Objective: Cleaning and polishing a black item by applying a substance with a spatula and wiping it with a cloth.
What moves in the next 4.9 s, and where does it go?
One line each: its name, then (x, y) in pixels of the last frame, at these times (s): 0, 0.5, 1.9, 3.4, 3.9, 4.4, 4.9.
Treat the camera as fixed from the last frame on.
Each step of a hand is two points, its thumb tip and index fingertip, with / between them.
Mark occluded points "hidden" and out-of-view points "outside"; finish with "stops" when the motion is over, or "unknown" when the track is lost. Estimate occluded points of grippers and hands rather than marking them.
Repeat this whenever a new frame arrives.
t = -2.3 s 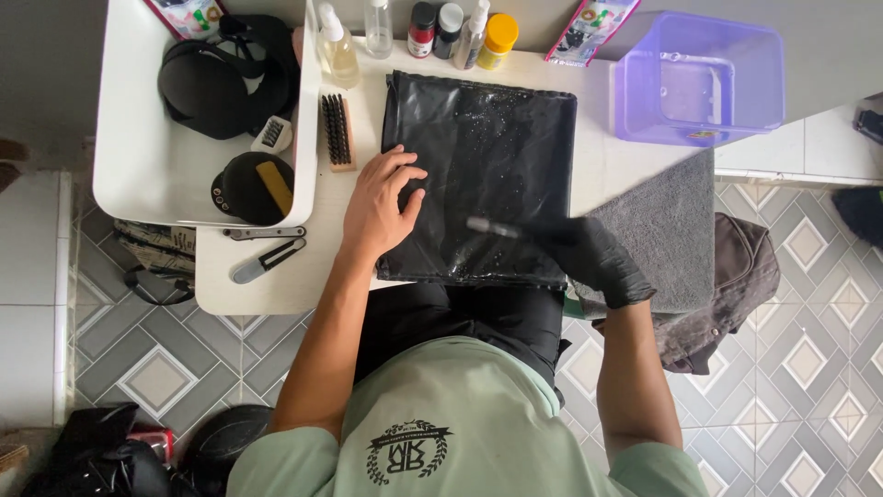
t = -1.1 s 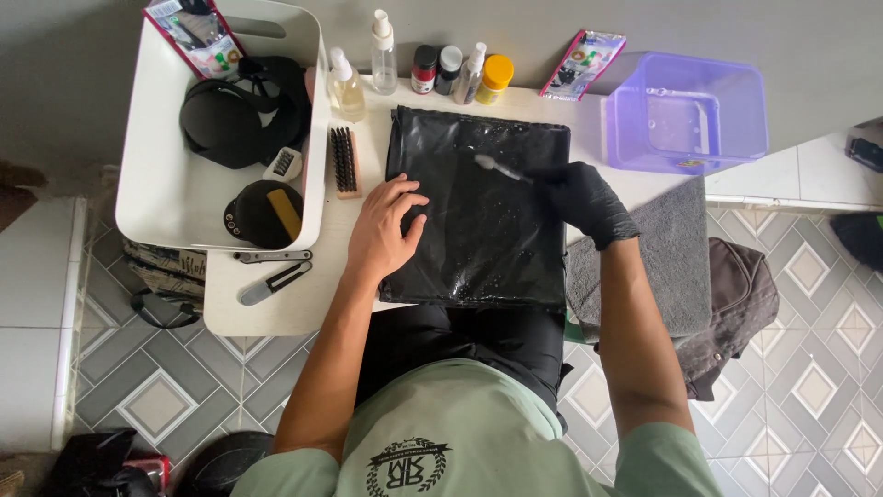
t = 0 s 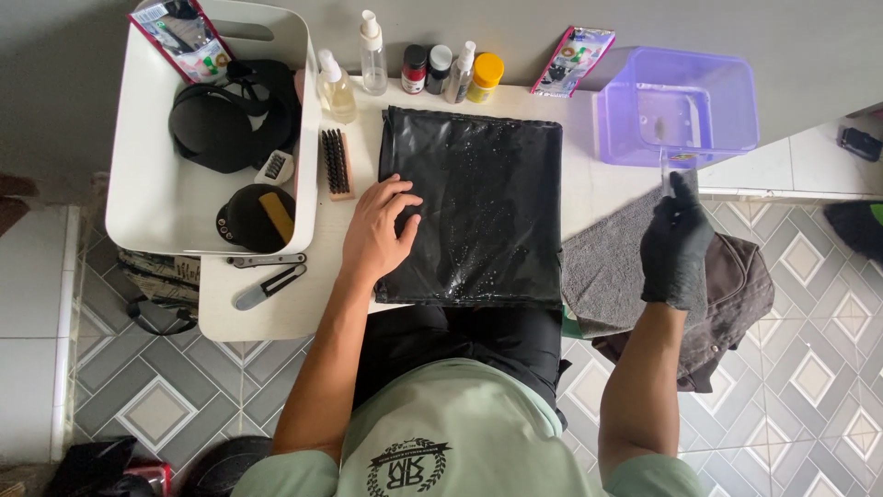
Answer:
clear-handled toothbrush: (664, 163) (651, 154) (623, 166) stops
gray microfiber cloth: (621, 260) (621, 260) (674, 247) (504, 226) (500, 226) (502, 220) (507, 253)
left hand: (417, 213)/(419, 204) (419, 217)/(419, 204) (419, 217)/(420, 203) (432, 224)/(416, 176) stops
right hand: (691, 199)/(699, 169) (641, 191)/(642, 175) (619, 262)/(627, 260) (470, 195)/(479, 147) (463, 180)/(471, 121) (473, 168)/(493, 118) (454, 270)/(438, 216)

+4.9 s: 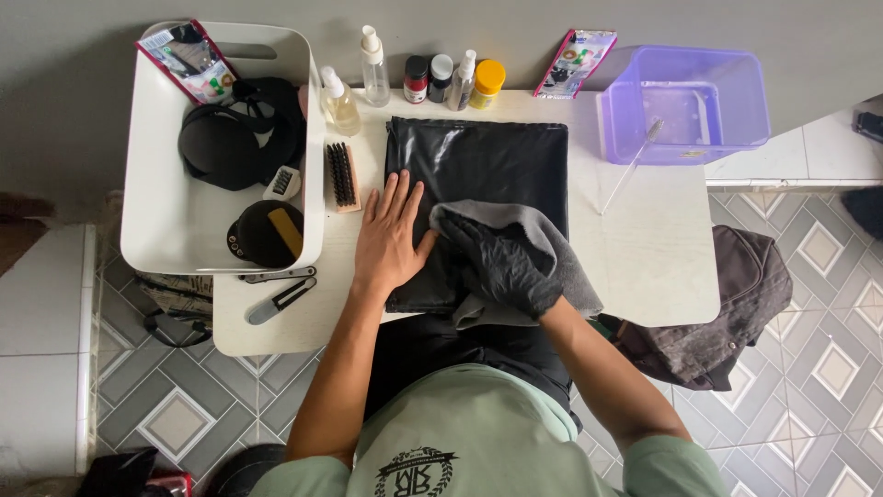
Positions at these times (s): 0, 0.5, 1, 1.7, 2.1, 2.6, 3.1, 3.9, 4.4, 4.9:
clear-handled toothbrush: (631, 167) (631, 167) (631, 167) (631, 167) (631, 167) (631, 167) (631, 167) (643, 159) (718, 105) (676, 107)
gray microfiber cloth: (516, 260) (551, 310) (518, 316) (549, 327) (583, 321) (589, 337) (722, 308) (662, 257) stops
left hand: (437, 232)/(422, 185) (438, 231)/(421, 184) (436, 232)/(421, 184) (472, 251)/(474, 227) (582, 309)/(576, 309) (675, 378)/(701, 366) (672, 307)/(682, 287) outside outside outside
right hand: (463, 277)/(445, 224) (522, 353)/(504, 297) (480, 349)/(455, 313) (573, 339)/(578, 312) (597, 341)/(612, 321) (695, 385)/(700, 369) (815, 222)/(809, 217) (624, 179)/(620, 182) (733, 122)/(724, 124) (683, 122)/(665, 116)

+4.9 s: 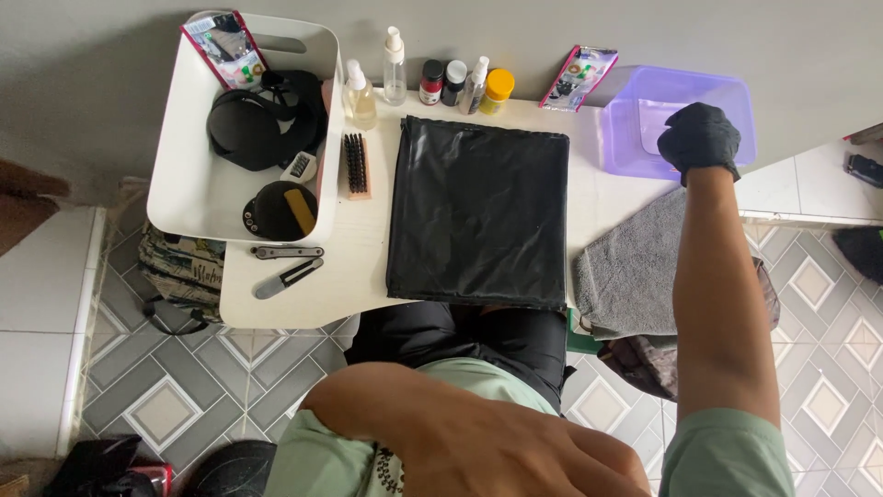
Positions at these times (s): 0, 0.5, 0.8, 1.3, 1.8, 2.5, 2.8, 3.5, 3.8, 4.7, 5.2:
clear-handled toothbrush: (668, 121) (690, 124) (491, 214) (435, 219) (429, 249) (430, 241) (442, 249) (449, 292) (450, 296) (679, 126) (700, 146)
left hand: outside (422, 268)/(427, 267) (388, 287)/(381, 277) (390, 293)/(381, 283) (389, 293)/(381, 284) (386, 296)/(379, 298) (387, 297)/(378, 295) (387, 295)/(392, 282) (386, 295)/(391, 283) (394, 269)/(390, 258) (392, 268)/(391, 260)
right hand: (674, 136)/(658, 130) (704, 152)/(694, 135) (525, 231)/(507, 213) (462, 241)/(445, 229) (453, 251)/(439, 237) (453, 266)/(441, 252) (466, 279)/(458, 267) (474, 306)/(458, 293) (479, 305)/(467, 289) (699, 137)/(684, 123) (722, 173)/(718, 149)

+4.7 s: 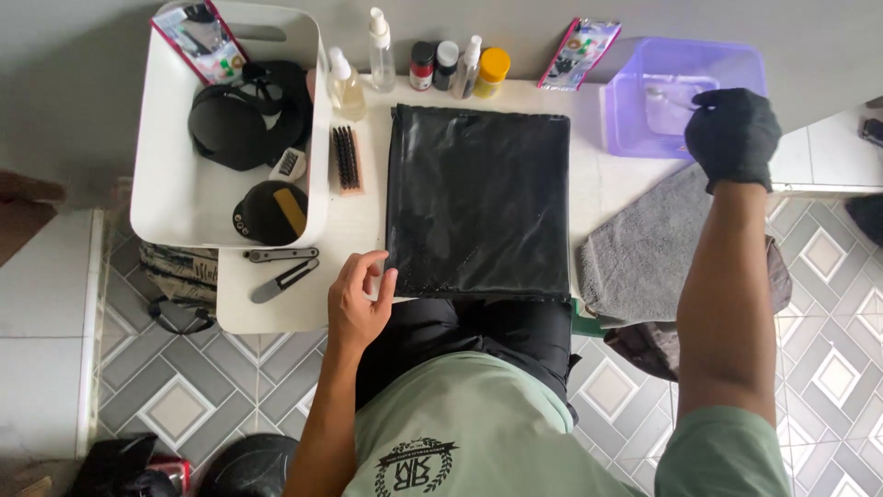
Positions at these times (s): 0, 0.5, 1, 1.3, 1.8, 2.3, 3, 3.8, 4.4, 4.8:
clear-handled toothbrush: (686, 105) (708, 127) (548, 182) (478, 199) (489, 225) (465, 262) (471, 181) (448, 198) (436, 192) (438, 183)
right hand: (707, 116)/(691, 101) (732, 154)/(728, 129) (570, 205)/(561, 183) (501, 228)/(496, 206) (520, 247)/(504, 230) (491, 262)/(480, 250) (487, 201)/(484, 192) (470, 196)/(467, 187) (456, 199)/(455, 192) (458, 199)/(457, 187)

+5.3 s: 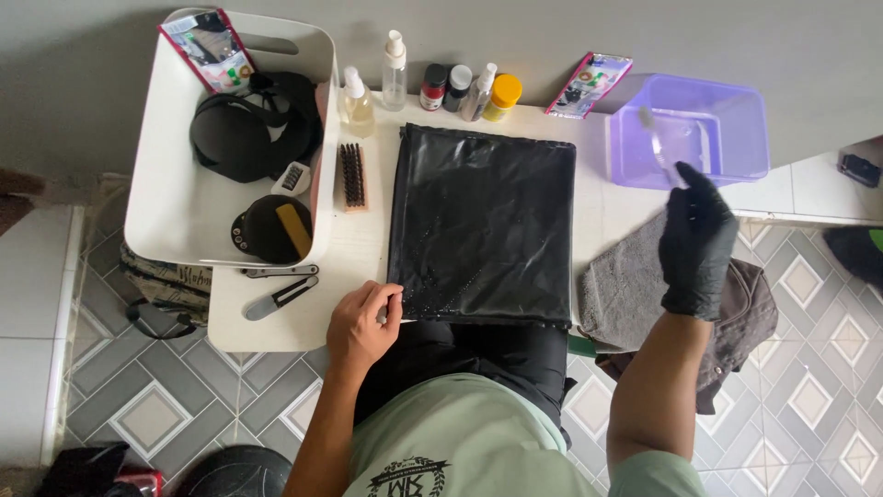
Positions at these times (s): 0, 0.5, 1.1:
clear-handled toothbrush: (662, 155) (704, 144) (700, 184)
right hand: (675, 191)/(675, 162) (706, 168)/(682, 159) (712, 214)/(704, 190)

